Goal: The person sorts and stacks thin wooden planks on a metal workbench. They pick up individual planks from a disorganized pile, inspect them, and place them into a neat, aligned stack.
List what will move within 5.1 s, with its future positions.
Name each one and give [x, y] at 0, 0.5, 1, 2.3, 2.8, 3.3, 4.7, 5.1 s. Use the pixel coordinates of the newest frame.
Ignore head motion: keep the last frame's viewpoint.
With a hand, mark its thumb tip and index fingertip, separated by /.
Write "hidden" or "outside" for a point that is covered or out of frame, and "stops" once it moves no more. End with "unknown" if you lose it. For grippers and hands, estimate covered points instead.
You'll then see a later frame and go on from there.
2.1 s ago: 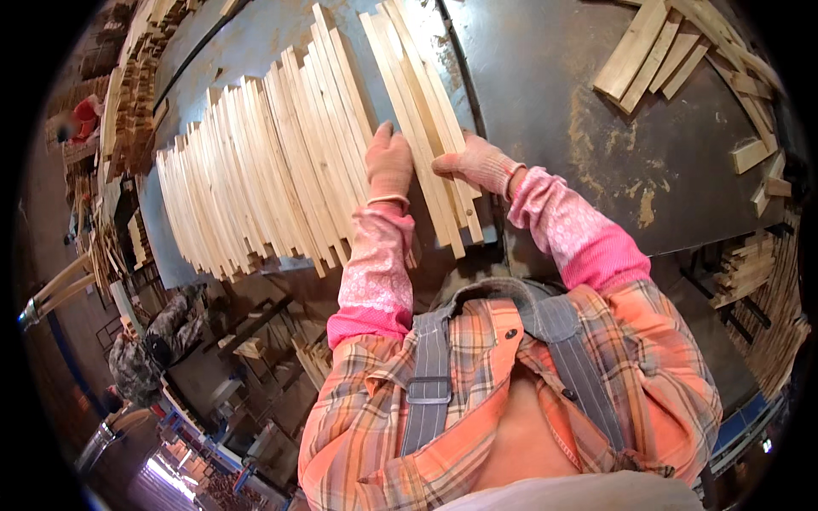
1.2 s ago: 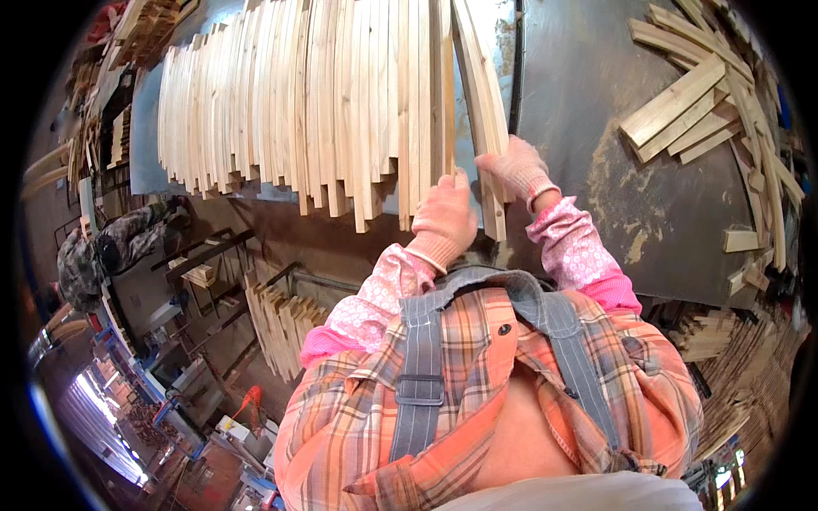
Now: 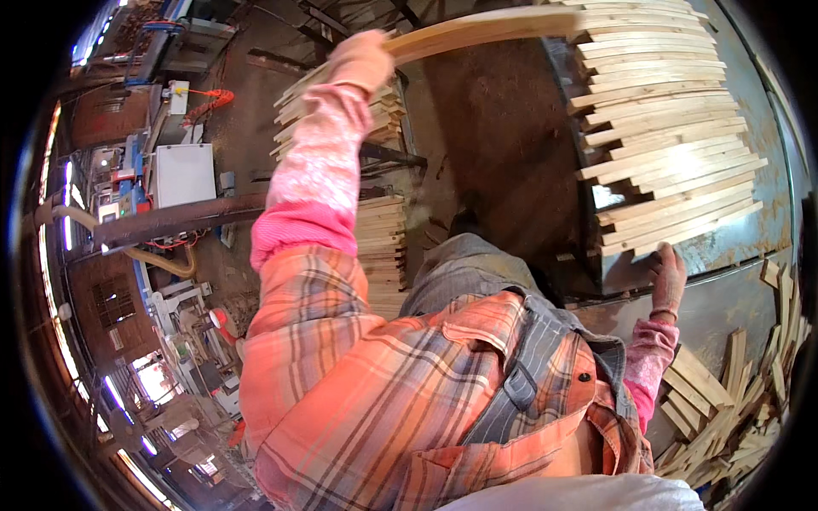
bunch of short wooden planks: [684, 402] [684, 402] [684, 402] [681, 331] [690, 322] [707, 311] [677, 281] hidden
wide wooden plank: [700, 377] [700, 377] [700, 377] [666, 362] [667, 348] [683, 332] [666, 290] hidden
left hand: [375, 54]/[380, 45] [286, 140]/[288, 137] outside [634, 345]/[640, 332] [650, 340]/[685, 293] [676, 335]/[687, 304] [722, 290]/[750, 278] [720, 330]/[742, 321]
right hand: [667, 246]/[663, 244] [639, 252]/[636, 260] [646, 359]/[638, 371] [607, 374]/[615, 356] [607, 358]/[610, 347] [632, 349]/[645, 339] [712, 364]/[704, 373] [712, 367]/[708, 363]

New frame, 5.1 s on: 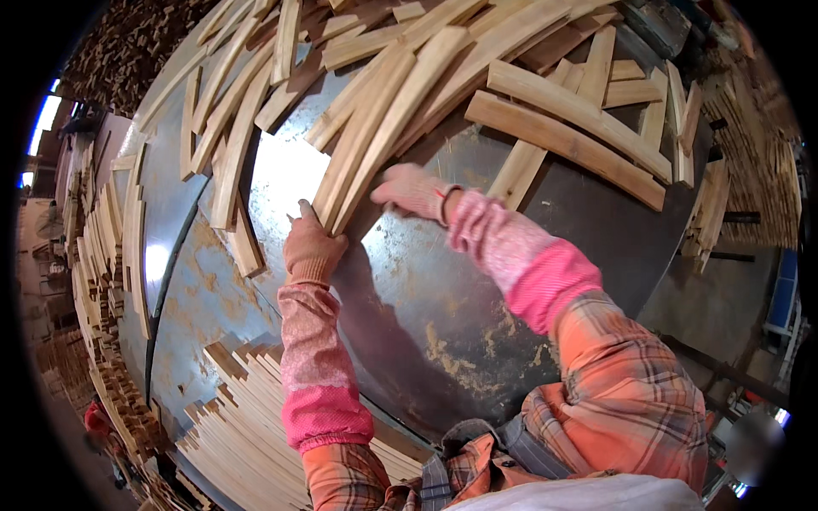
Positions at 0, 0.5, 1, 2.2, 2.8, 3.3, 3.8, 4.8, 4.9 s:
pair of wooden planks: [377, 128] [361, 149] [343, 342] [354, 432] [350, 406] [334, 379] [375, 441] hidden hidden
pair of long wooden planks: [479, 66] [470, 59] [447, 240] [391, 425] [361, 400] [319, 389] [381, 426] hidden hidden
left hand: [344, 241]/[302, 209] [386, 230]/[380, 224] [415, 385]/[405, 372] [340, 435]/[354, 396] [394, 407]/[355, 408] [401, 413]/[353, 401] [418, 425]/[385, 434] [344, 81]/[305, 77] [368, 75]/[329, 78]
right hand: [382, 187]/[387, 189] [417, 76]/[422, 93] [452, 251]/[450, 246] [474, 334]/[466, 316] [379, 389]/[384, 366] [361, 374]/[379, 357] [393, 432]/[394, 414] [484, 106]/[488, 108] [491, 99]/[491, 99]

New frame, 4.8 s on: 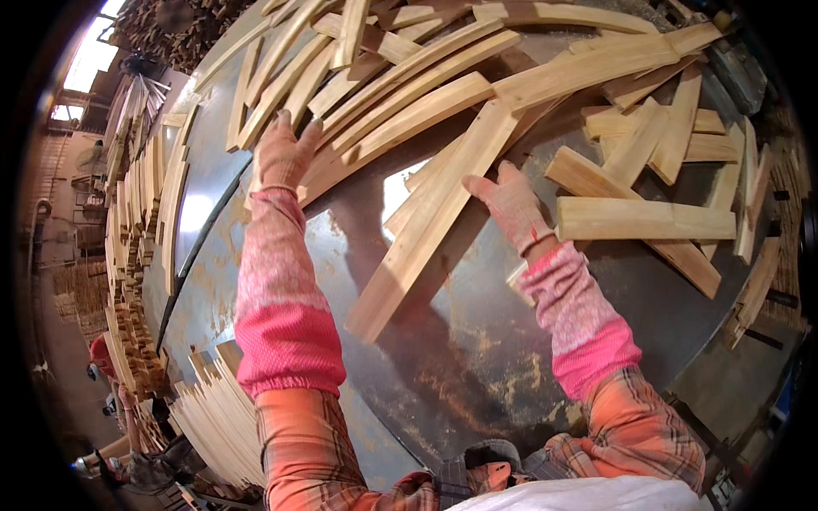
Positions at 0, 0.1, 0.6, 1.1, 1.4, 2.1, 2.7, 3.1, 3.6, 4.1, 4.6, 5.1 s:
narrow wooden slats: [403, 74] [423, 72] [367, 193] [373, 368] [397, 398] [380, 430] [318, 431] [291, 405] [273, 408] hidden hidden hidden
long tan wooden plank: [399, 130] [399, 130] [393, 303] [429, 358] [429, 358] [490, 406] [331, 423] [312, 404] [286, 404] hidden hidden hidden
flat pale wooden plank: [432, 217] [440, 216] [451, 281] [446, 372] [468, 417] [379, 387] [379, 387] [379, 387] [379, 387] [379, 387] [382, 383] [293, 426]
flat pale wooden plank: [428, 189] [428, 189] [428, 189] [428, 189] [428, 189] [428, 189] [428, 189] [428, 189] [428, 189] [373, 312] [372, 347] [285, 426]
broad wooden plank: [585, 69] [585, 69] [585, 69] [585, 69] [585, 69] [585, 69] [585, 69] [325, 340] [467, 304] [559, 361] [406, 375] [304, 427]
left hand: [317, 123]/[285, 111] [352, 114]/[322, 106] [365, 261]/[365, 258] [431, 398]/[436, 383] [464, 439]/[468, 426] [435, 452]/[439, 433] [379, 447]/[342, 432] [333, 430]/[302, 417] [342, 376]/[304, 357] [406, 394]/[381, 374] [410, 426]/[390, 389] [358, 446]/[328, 430]
right hand: [467, 181]/[485, 177] [475, 176]/[490, 168] [457, 213]/[452, 192] [456, 341]/[461, 322] [486, 382]/[505, 351] [517, 430]/[525, 391] [362, 448]/[352, 421] [393, 342]/[375, 291] [472, 375]/[498, 354] [546, 417]/[551, 395] [410, 405]/[424, 384] [351, 452]/[353, 435]

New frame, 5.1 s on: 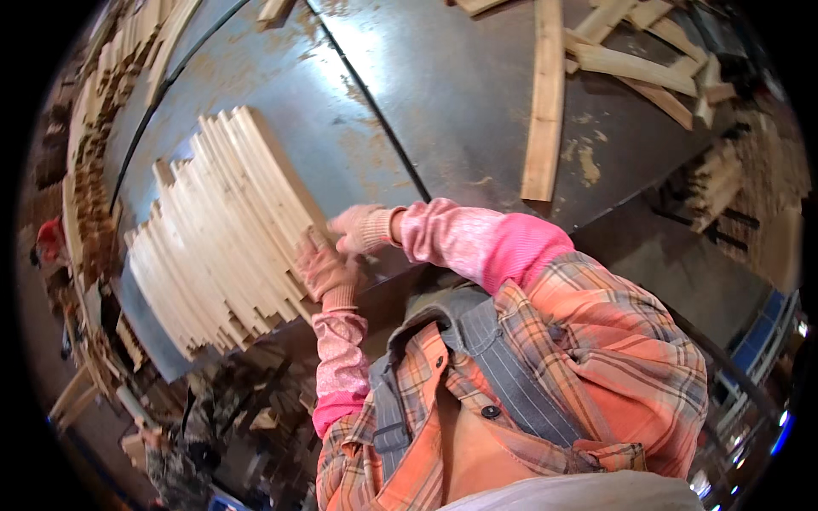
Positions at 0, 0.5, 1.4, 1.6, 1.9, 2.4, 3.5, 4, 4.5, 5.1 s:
long grained wooden plank: [546, 100] [545, 125] outside hidden hidden hidden hidden hidden hidden hidden
short wooden plank: hidden hidden [341, 30] [341, 30] [324, 11] [370, 36] [384, 61] [315, 128] [251, 224] hidden
short wooden plank: hidden hidden [366, 1] [366, 1] outside [379, 48] [377, 79] [325, 133] [261, 221] hidden
left hand: [349, 247]/[312, 229] [340, 247]/[308, 227] [344, 179]/[318, 166] [345, 101]/[319, 113] [352, 38]/[330, 51] [383, 83]/[366, 89] [376, 82]/[375, 87] [337, 149]/[313, 155] [285, 245]/[268, 245] [474, 0]/outside
right hand: [343, 243]/[345, 228] [549, 184]/[536, 176] outside outside [393, 69]/[401, 29] [413, 139]/[413, 110] [526, 27]/[529, 27] [559, 123]/[543, 122] outside [669, 91]/[666, 98]

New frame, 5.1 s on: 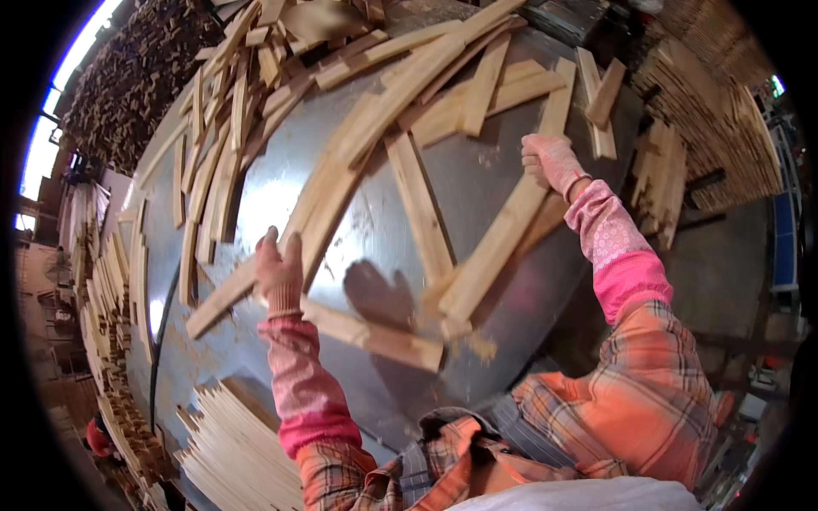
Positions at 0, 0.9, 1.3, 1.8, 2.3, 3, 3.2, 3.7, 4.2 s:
knotty wooden plank: [364, 335] [364, 335] [364, 335] [364, 335] [364, 335] [364, 335] [364, 335] [364, 335] [301, 344]
wide tan wooden plank: hidden [426, 82] [375, 123] [384, 177] [293, 373] [327, 394] [330, 389] [299, 417] [298, 416]
pair of pale wooden planks: [479, 102] [452, 88] [402, 114] [399, 116] [397, 100] [386, 102] [400, 188] [313, 423] [308, 409]
left hand: [293, 230]/[274, 223] [404, 102]/[385, 117] [382, 167]/[378, 164] [390, 214]/[385, 211] [323, 389]/[320, 384] [364, 400]/[357, 404] [358, 399]/[351, 396] [333, 430]/[317, 431] [330, 428]/[312, 429]
right hand: [529, 136]/[532, 144] [445, 96]/[458, 90] [388, 127]/[393, 104] [389, 158]/[417, 138] [386, 125]/[416, 110] [402, 141]/[406, 140] [458, 234]/[442, 224] [367, 455]/[353, 434] [363, 337]/[347, 312]

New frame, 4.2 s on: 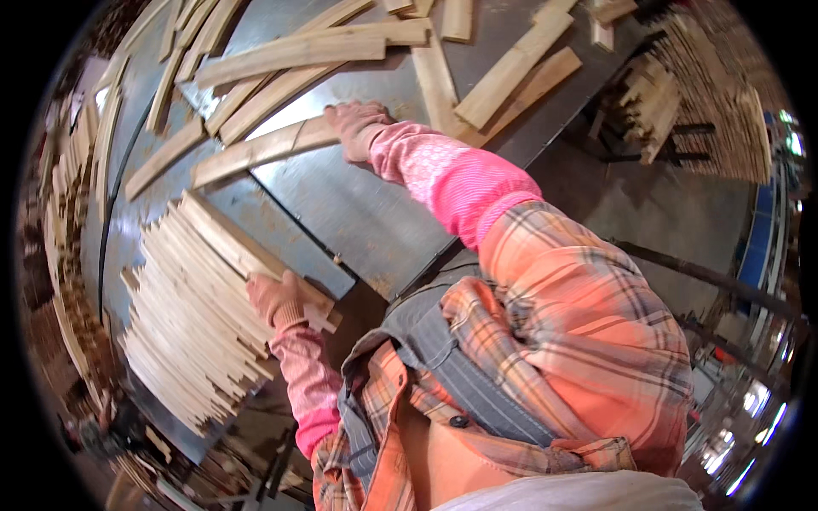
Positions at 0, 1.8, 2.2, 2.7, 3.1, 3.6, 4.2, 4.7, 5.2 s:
knotty wooden plank: [275, 146] [241, 277] [248, 276] [253, 312] [219, 305] [418, 87] hidden hidden hidden
pair of pale and brown planks: [509, 89] [516, 97] [324, 223] [278, 254] [253, 253] stops
knotty tan wooden plank: hidden [346, 201] [346, 201] [346, 201] [346, 201] [346, 201] [346, 201] [414, 79] [356, 106]
smooth wooden plank: hidden hidden hidden hidden hidden [473, 13] [473, 13] outside [300, 36]
left hand: [284, 278]/[263, 281] [317, 315]/[299, 297] [319, 315]/[292, 292] [305, 365]/[277, 341] [289, 398]/[261, 370] [210, 284]/[182, 257] [379, 171]/[353, 159] [436, 172]/[388, 147] [419, 200]/[377, 174]
right hand: [344, 152]/[331, 124] [500, 103]/[506, 104] [379, 242]/[360, 236] [299, 286]/[285, 267] [251, 211]/[236, 179] [509, 149]/[503, 138] [621, 59]/[626, 61] [459, 96]/[472, 59] [296, 53]/[285, 29]

